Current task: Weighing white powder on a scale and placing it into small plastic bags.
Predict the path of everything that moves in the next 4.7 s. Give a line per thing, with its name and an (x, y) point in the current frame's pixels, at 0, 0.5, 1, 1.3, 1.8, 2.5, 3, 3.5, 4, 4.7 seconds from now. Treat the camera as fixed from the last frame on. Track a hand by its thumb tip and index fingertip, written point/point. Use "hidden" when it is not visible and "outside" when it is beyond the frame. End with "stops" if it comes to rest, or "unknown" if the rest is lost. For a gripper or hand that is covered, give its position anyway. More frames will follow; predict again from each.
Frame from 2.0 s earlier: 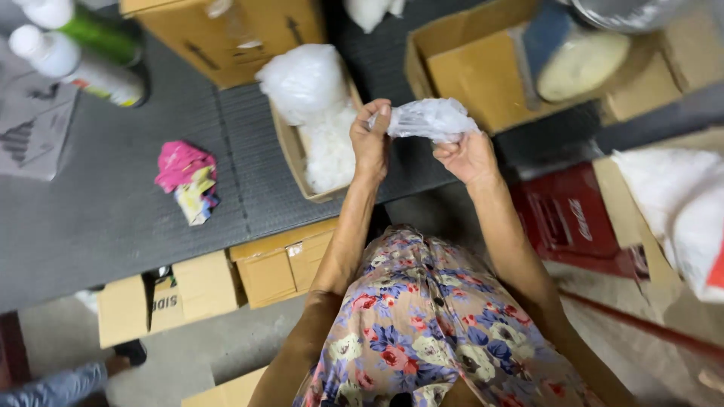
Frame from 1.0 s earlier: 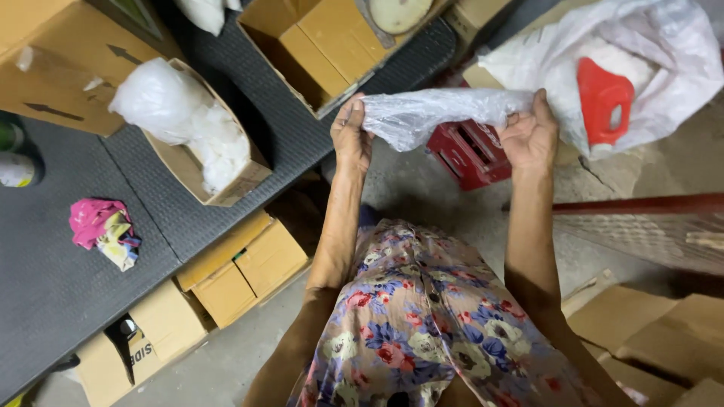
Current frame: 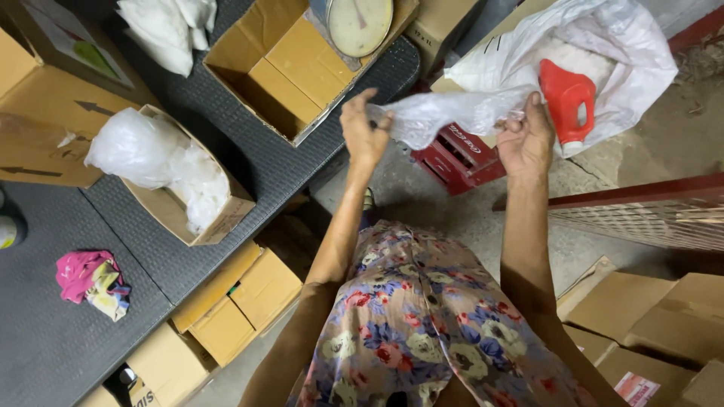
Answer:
small clear plastic bag: (450, 113) (470, 126) (461, 122) (459, 121) (469, 127) (509, 138) (513, 123) (530, 101) (518, 92) outside
large white sack of powder: (571, 70) (571, 70) (571, 70) (571, 70) (571, 70) (571, 70) (571, 70) (571, 70) (571, 70) (573, 93)
left hand: (387, 113)/(371, 93) (447, 113)/(452, 110) (425, 101)/(438, 101) (454, 138)/(452, 121) (430, 113)/(441, 115) (503, 112)/(508, 111) (490, 76)/(497, 80) (510, 97)/(508, 93) (508, 57)/(519, 56) (623, 59)/(650, 3)
right hand: (539, 96)/(533, 100) (524, 109)/(518, 119) (495, 135)/(508, 125) (507, 119)/(487, 106) (513, 128)/(507, 119) (541, 132)/(533, 121) (560, 129)/(554, 124) (585, 97)/(582, 85) (531, 117)/(533, 93) (537, 142)/(563, 134)

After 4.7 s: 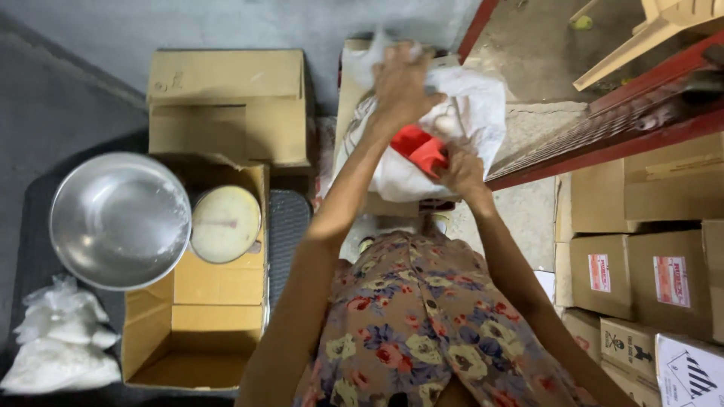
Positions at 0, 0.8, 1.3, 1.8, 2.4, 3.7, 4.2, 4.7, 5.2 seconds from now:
small clear plastic bag: (376, 57) (352, 63) (336, 93) (347, 74) (368, 61) (385, 151) (382, 150) (348, 161) (364, 160)
red plastic scoop: (421, 149) (433, 124) (405, 152) (437, 135) (485, 105) (472, 140) (463, 140) (459, 133) (452, 142)
large white sack of powder: (430, 130) (417, 121) (406, 124) (423, 128) (456, 119) (462, 108) (469, 113) (455, 122) (452, 115)
left hand: (444, 93)/(429, 48) (401, 91)/(400, 64) (373, 134)/(366, 107) (394, 125)/(394, 93) (440, 100)/(422, 52) (448, 123)/(437, 107) (448, 137)/(441, 121) (391, 140)/(382, 135) (415, 143)/(404, 121)
right hand: (433, 166)/(446, 146) (433, 128)/(439, 122) (410, 140)/(418, 141) (454, 114)/(460, 108) (505, 118)/(501, 104) (471, 152)/(462, 134) (461, 150)/(462, 152) (472, 150)/(474, 148) (455, 165)/(472, 159)

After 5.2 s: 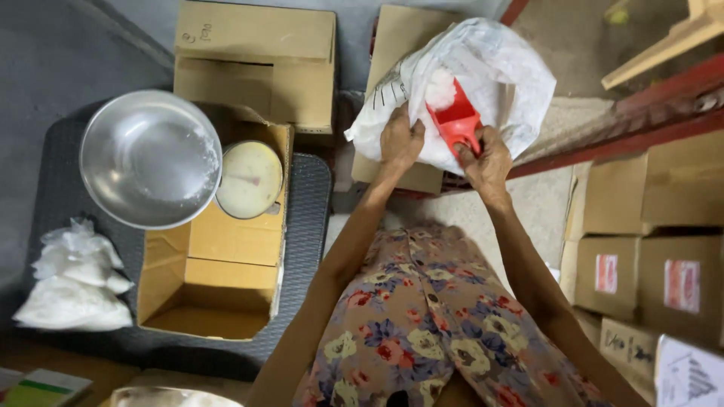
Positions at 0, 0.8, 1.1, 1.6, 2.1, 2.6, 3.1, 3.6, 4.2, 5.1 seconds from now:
small clear plastic bag: (366, 136) (374, 142) (381, 126) (386, 122) (347, 150) (201, 179) (135, 153) (147, 159) (139, 174) (125, 178)
red plastic scoop: (455, 120) (487, 118) (509, 112) (467, 144) (403, 171) (295, 170) (193, 147) (184, 162) (174, 156) (78, 202)
left hand: (419, 122)/(410, 99) (375, 126)/(362, 114) (354, 91)/(362, 90) (354, 94)/(354, 94) (373, 145)/(369, 140) (239, 177)/(241, 173) (124, 143)/(127, 127) (149, 134)/(143, 132) (135, 153)/(144, 137) (119, 160)/(111, 143)
right hand: (458, 146)/(476, 141) (493, 141)/(503, 142) (516, 134)/(534, 138) (484, 155)/(494, 153) (420, 180)/(428, 176) (328, 171)/(338, 165) (238, 134)/(244, 122) (232, 149)/(232, 129) (216, 133)/(203, 113) (122, 149)/(117, 159)

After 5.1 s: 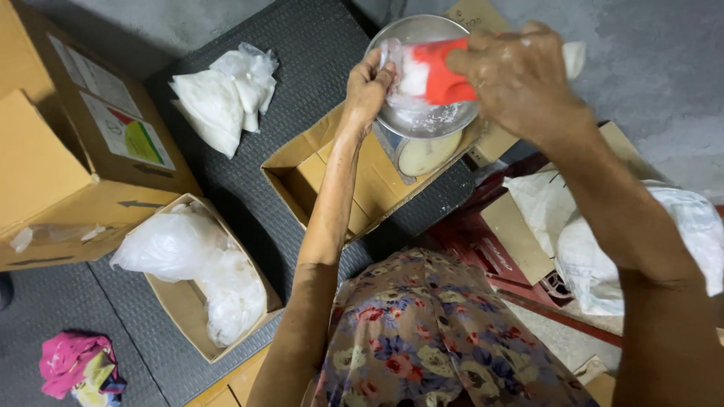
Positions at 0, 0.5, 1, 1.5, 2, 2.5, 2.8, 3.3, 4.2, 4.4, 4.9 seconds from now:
small clear plastic bag: (405, 81) (417, 78) (413, 80) (425, 79) (454, 71) (454, 71) (454, 71) (454, 71) (393, 58) (390, 42) (390, 47)
red plastic scoop: (446, 72) (461, 55) (457, 68) (545, 102) (721, 246) (642, 201) (635, 201) (602, 230) stops
left hand: (393, 65)/(397, 49) (400, 73)/(389, 39) (402, 69)/(390, 36) (392, 61)/(368, 33) (575, 168)/(587, 149) (635, 185)/(646, 189) (647, 186)/(646, 182) (523, 171)/(541, 151) (365, 48)/(367, 55) (342, 11)/(361, 11) (337, 2)/(349, 4)
right hand: (475, 61)/(457, 64) (491, 48)/(477, 58) (489, 88)/(481, 73) (587, 120)/(579, 101) outside outside (653, 200)/(657, 189) (653, 154)/(656, 140) (405, 30)/(413, 24) (420, 4)/(425, 0) (421, 35)/(422, 28)

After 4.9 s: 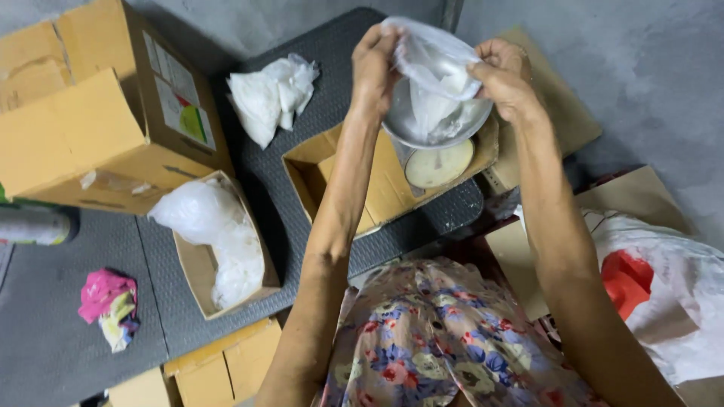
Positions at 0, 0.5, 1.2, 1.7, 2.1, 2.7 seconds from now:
small clear plastic bag: (437, 77) (443, 90) (438, 105) (438, 111) (434, 99) (446, 111)
left hand: (391, 28)/(402, 31) (439, 61)/(434, 61) (390, 80)/(403, 74) (420, 115)/(407, 98) (386, 90)/(387, 76) (408, 113)/(405, 96)
right hand: (468, 65)/(470, 59) (461, 52)/(449, 49) (464, 96)/(459, 88) (475, 73)/(462, 75) (474, 68)/(470, 59) (487, 77)/(481, 70)

